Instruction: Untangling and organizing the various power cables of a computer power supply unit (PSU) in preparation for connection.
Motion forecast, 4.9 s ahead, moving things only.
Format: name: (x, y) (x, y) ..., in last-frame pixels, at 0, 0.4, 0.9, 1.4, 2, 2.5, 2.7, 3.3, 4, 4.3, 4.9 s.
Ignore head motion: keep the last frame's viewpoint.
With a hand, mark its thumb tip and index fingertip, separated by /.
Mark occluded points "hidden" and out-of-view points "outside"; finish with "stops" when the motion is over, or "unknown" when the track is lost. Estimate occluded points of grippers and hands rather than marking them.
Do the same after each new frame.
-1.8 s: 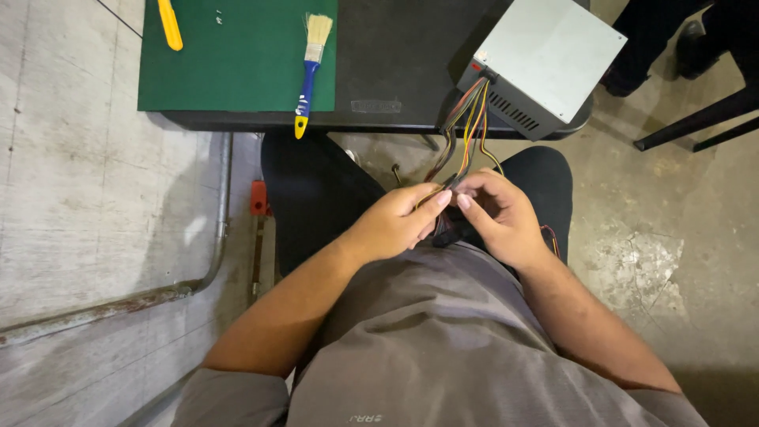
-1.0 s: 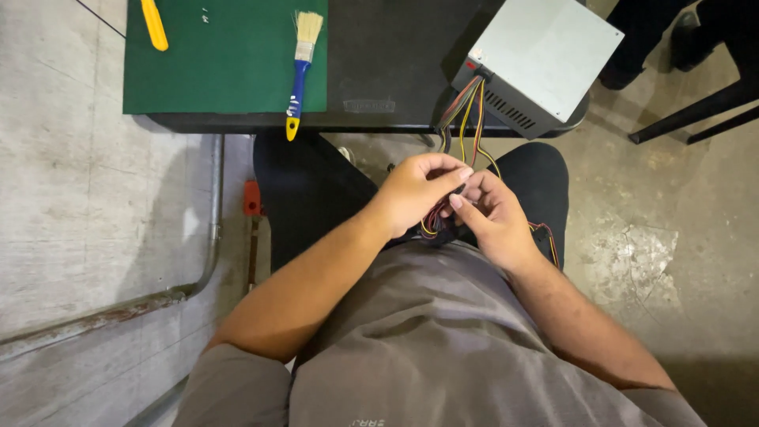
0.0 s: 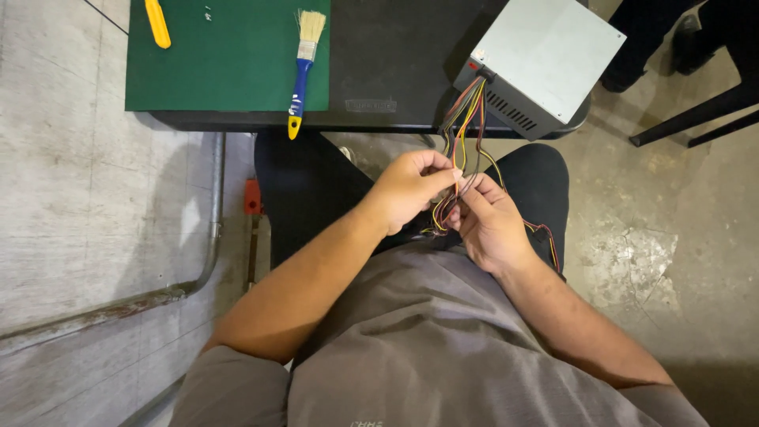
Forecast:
multicolored power supply cable bundle: (461, 172) (462, 171) (460, 171) (458, 177) (455, 181) (454, 180) (454, 179) (454, 176) (450, 172) (448, 173) (430, 172)
left hand: (459, 175)/(459, 176) (458, 181)/(458, 181) (457, 186)/(455, 183) (450, 210)/(454, 202) (438, 226)/(446, 208) (438, 215)/(444, 219) (439, 211)/(443, 231) (431, 207)/(442, 215) (429, 203)/(436, 203) (429, 204)/(426, 230) (398, 176)/(421, 183)
right hand: (462, 180)/(460, 186) (474, 177)/(468, 190) (467, 177)/(470, 156) (467, 193)/(469, 198) (467, 204)/(466, 197) (466, 207)/(467, 198) (480, 188)/(472, 181) (452, 180)/(441, 183) (441, 173)/(442, 186) (443, 172)/(448, 188) (422, 251)/(421, 242)

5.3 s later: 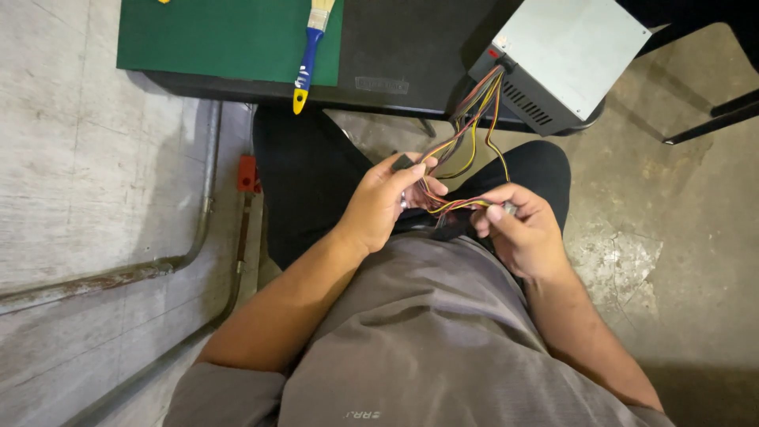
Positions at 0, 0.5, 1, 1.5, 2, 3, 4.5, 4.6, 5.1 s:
multicolored power supply cable bundle: (454, 160) (462, 157) (454, 153) (468, 156) (478, 158) (478, 155) (477, 149) (478, 150) (484, 146)
left hand: (420, 165)/(430, 158) (435, 186)/(434, 180) (433, 188)/(432, 186) (449, 195)/(445, 196) (451, 178)/(455, 186) (451, 182)/(462, 157) (454, 163)/(457, 153) (457, 169)/(467, 149) (492, 151)/(494, 130)
right hand: (490, 208)/(485, 198) (489, 137)/(479, 123) (473, 121)/(476, 115) (484, 122)/(451, 126) (517, 120)/(484, 121) (521, 117)/(509, 124) (524, 115)/(545, 119) (523, 118)/(543, 120) (522, 116)/(540, 113)

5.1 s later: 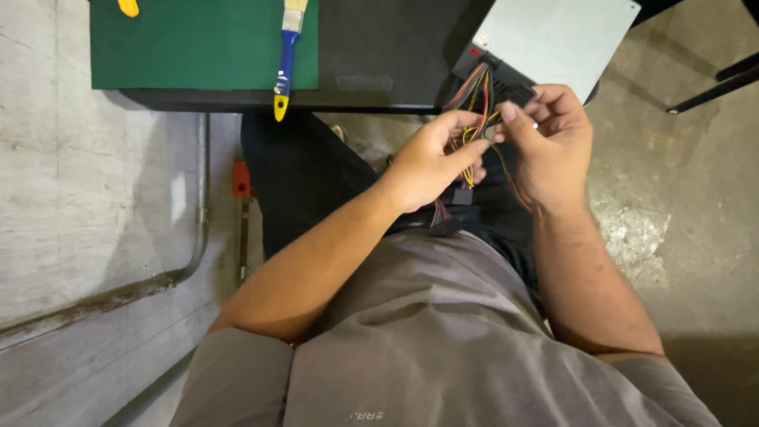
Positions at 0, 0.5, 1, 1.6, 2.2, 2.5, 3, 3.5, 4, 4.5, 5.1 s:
left hand: (482, 142)/(483, 120) (471, 165)/(484, 152) (469, 137)/(481, 136) (481, 115)/(486, 110) (476, 115)/(475, 116) (475, 116)/(481, 111) (480, 129)/(470, 126) (478, 130)/(485, 117) (485, 134)/(481, 118) (477, 139)/(476, 125) (465, 130)/(470, 125)
right hand: (511, 103)/(530, 99) (504, 102)/(517, 93) (499, 99)/(516, 88) (499, 110)/(516, 97) (495, 108)/(495, 113) (494, 107)/(494, 114) (499, 113)/(510, 108) (507, 117)/(505, 105) (493, 108)/(497, 107) (495, 99)/(503, 93) (484, 100)/(483, 101)

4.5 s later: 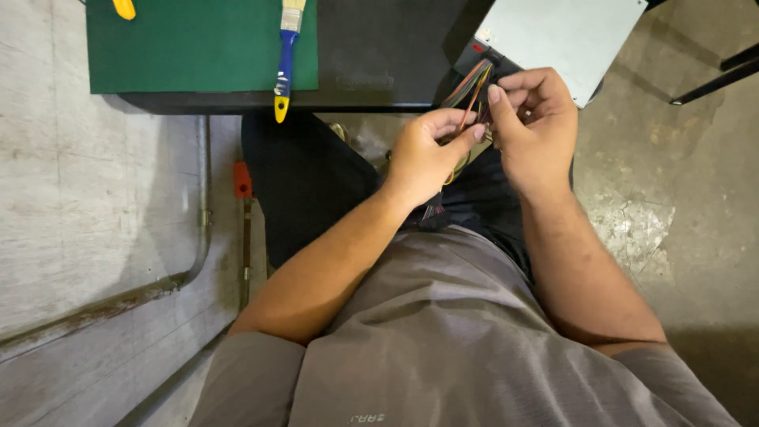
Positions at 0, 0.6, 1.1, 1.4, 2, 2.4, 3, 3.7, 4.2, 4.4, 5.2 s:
multicolored power supply cable bundle: (467, 130) (464, 137) (465, 141) (463, 142) (465, 141) (477, 146) (483, 145) (481, 142) (472, 151) stops
left hand: (478, 136)/(476, 122) (466, 127)/(470, 122) (475, 123)/(485, 123) (476, 121)/(486, 124) (469, 115)/(469, 122) (475, 126)/(481, 105) (474, 123)/(490, 101) (469, 130)/(478, 102) (495, 108)/(495, 121) (494, 104)/(498, 117) (488, 121)/(494, 132)
right hand: (496, 95)/(505, 89) (485, 96)/(483, 97) (494, 100)/(488, 100) (501, 97)/(494, 98) (493, 98)/(490, 99) (497, 106)/(486, 103) (497, 112)/(496, 105) (487, 158)/(475, 151) (465, 159)/(456, 161) (477, 159)/(453, 189) (452, 191)/(451, 227)

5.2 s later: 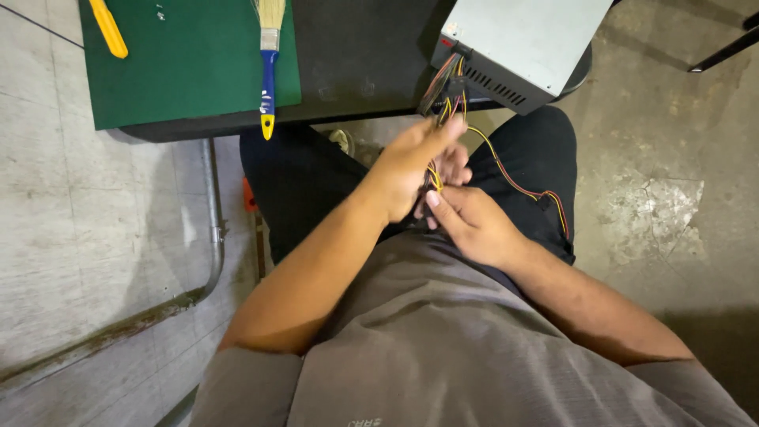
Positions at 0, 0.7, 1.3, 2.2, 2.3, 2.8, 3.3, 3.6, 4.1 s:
left hand: (453, 120)/(465, 129) (423, 140)/(445, 146) (426, 186)/(424, 161) (431, 202)/(419, 161) (423, 187)/(422, 169) (431, 202)/(435, 190) (430, 202)/(431, 187) (439, 198)/(436, 176) (445, 161)/(449, 168)
right hand: (428, 192)/(433, 227) (462, 144)/(452, 130) (459, 125)/(456, 144) (440, 170)/(442, 170) (440, 171)/(439, 170) (450, 115)/(435, 136) (455, 108)/(433, 131) (446, 126)/(450, 142) (464, 123)/(465, 136)

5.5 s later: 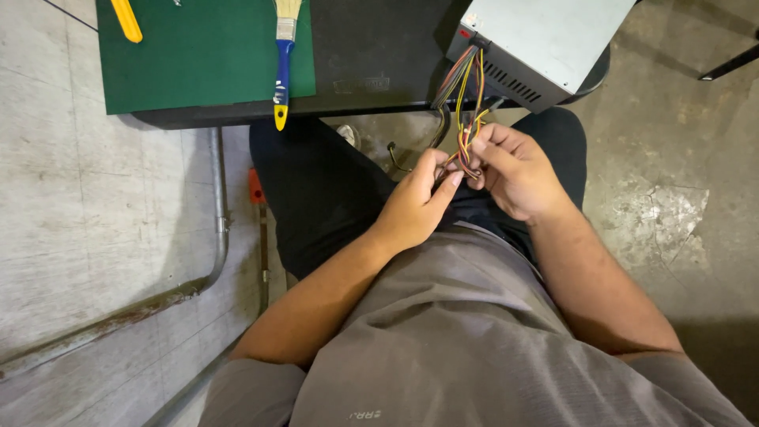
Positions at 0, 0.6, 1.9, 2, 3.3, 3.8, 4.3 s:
left hand: (463, 177)/(456, 167) (457, 180)/(453, 172) (440, 172)/(445, 180) (449, 177)/(449, 186) (429, 207)/(439, 196) (430, 207)/(437, 196) (430, 197)/(427, 183)
right hand: (476, 137)/(476, 147) (461, 118)/(478, 134) (491, 122)/(497, 140) (481, 134)/(484, 154) (473, 84)/(465, 102) (477, 82)/(470, 100) (471, 139)/(465, 161)

